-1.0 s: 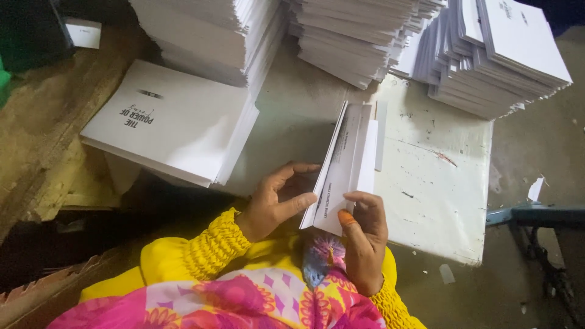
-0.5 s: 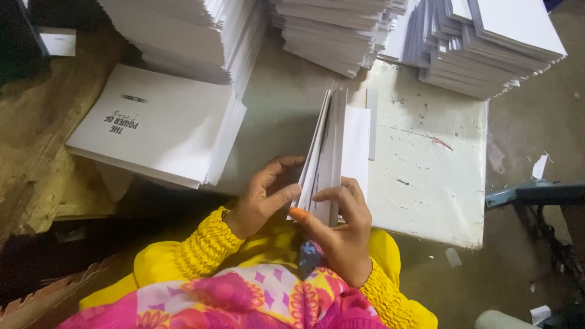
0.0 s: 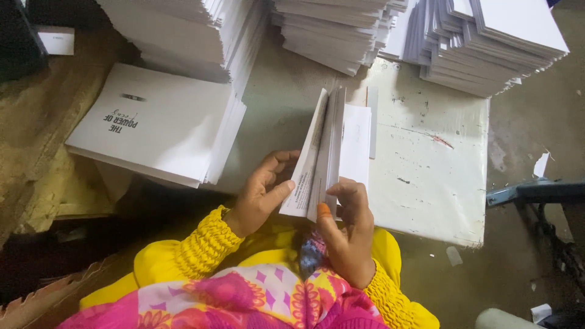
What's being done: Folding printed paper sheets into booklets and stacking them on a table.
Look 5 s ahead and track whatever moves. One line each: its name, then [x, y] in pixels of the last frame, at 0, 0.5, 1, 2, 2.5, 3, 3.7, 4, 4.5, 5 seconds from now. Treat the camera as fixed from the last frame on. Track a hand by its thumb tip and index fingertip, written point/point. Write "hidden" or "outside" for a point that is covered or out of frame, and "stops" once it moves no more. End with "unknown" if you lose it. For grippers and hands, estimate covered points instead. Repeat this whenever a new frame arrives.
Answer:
bundle of white folded printed sheets: [329, 155] [324, 155] [325, 155] [358, 145] [381, 160] [391, 163] [386, 155] [344, 149] [168, 127] [151, 115]
left hand: [293, 184]/[301, 157] [300, 165]/[302, 149] [318, 176]/[304, 135] [315, 152]/[301, 127] [385, 242]/[368, 196] [415, 264]/[392, 200] [373, 230]/[367, 193] [290, 198]/[288, 189] [162, 177]/[159, 175] [149, 174]/[160, 192]
right hand: [319, 210]/[330, 194] [305, 222]/[325, 181] [370, 201]/[385, 172] [372, 187]/[379, 173] [398, 188]/[384, 170] [404, 187]/[387, 169] [392, 194]/[389, 175] [390, 199]/[378, 180] [379, 196]/[366, 184] [378, 202]/[366, 188]

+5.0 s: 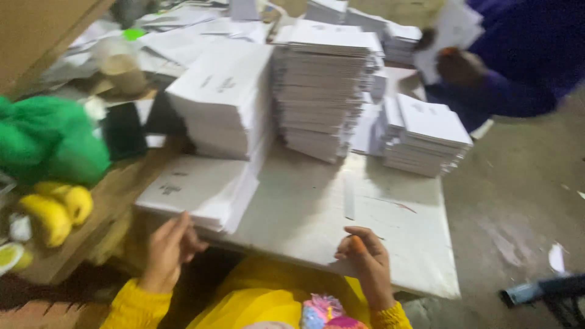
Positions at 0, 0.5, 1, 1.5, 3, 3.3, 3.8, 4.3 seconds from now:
bundle of white folded printed sheets: [432, 122] [432, 122] [432, 122] [417, 105] [354, 212] [338, 237] [336, 227] [323, 221]
left hand: [188, 216]/[192, 231] [327, 186]/[323, 200] [325, 163]/[327, 165] [322, 160]/[326, 167] [319, 201]/[320, 204] [325, 228]/[322, 222] [320, 253]/[334, 246] [331, 267]/[328, 241]
right hand: [354, 240]/[346, 233] [348, 235]/[341, 231] [390, 130]/[405, 117] [423, 120]/[427, 116] [350, 233]/[372, 211] [412, 234]/[360, 225] [359, 239]/[364, 225] [357, 250]/[350, 239]

